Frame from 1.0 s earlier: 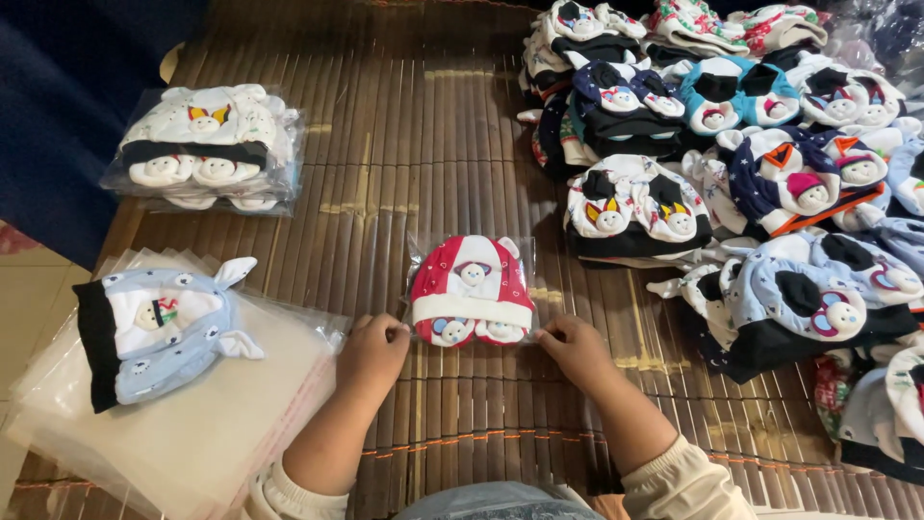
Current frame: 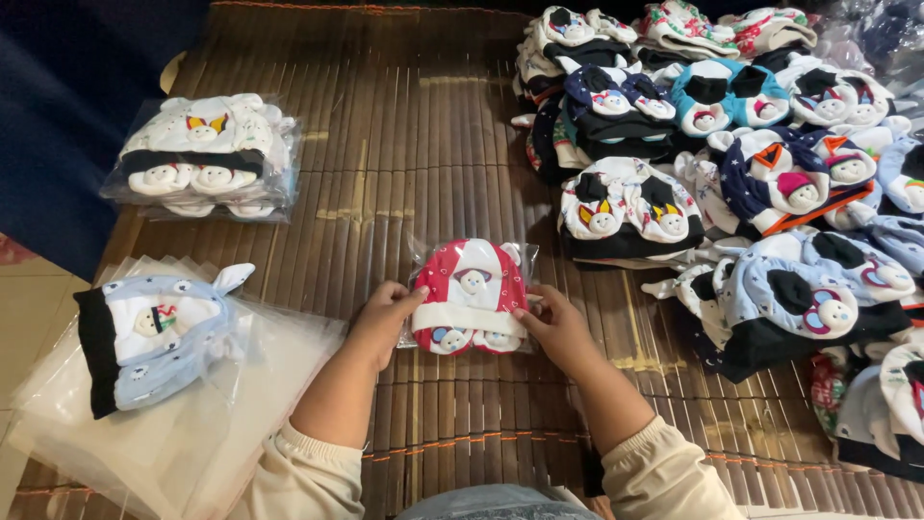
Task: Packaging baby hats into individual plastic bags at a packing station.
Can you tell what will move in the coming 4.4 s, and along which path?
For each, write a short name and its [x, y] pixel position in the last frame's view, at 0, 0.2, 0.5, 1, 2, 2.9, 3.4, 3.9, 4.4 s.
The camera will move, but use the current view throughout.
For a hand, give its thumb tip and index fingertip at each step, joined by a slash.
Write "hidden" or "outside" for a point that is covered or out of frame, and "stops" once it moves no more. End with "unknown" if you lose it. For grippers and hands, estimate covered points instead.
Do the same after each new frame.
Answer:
left hand: [421, 287]/[408, 293] [424, 290]/[402, 281] [422, 300]/[399, 272] [466, 291]/[469, 250] [473, 281]/[468, 247] [459, 266]/[442, 233] [470, 284]/[448, 239] [454, 278]/[443, 241] [458, 289]/[443, 252]
right hand: [516, 315]/[526, 295] [514, 314]/[525, 288] [513, 318]/[529, 294] [472, 285]/[475, 250] [474, 281]/[475, 248] [497, 260]/[486, 241] [478, 279]/[488, 245] [482, 275]/[495, 243] [464, 306]/[470, 257]

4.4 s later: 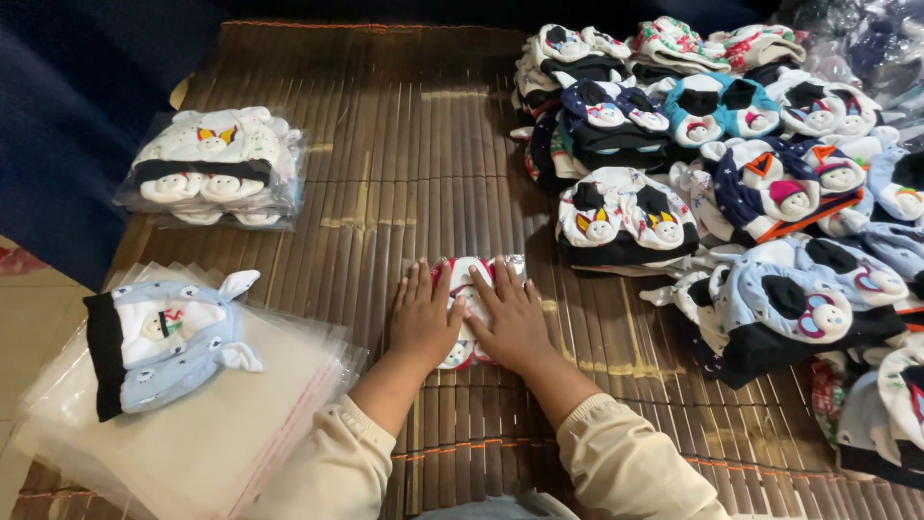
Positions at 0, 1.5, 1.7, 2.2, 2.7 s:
stack of bagged white and black baby hat sets: [211, 166] [223, 164] [224, 159] [220, 155] [238, 145]
left hand: [460, 300]/[446, 264] [224, 169]/[220, 192] [226, 165]/[227, 182] [190, 166]/[219, 186] [221, 158]/[208, 199]

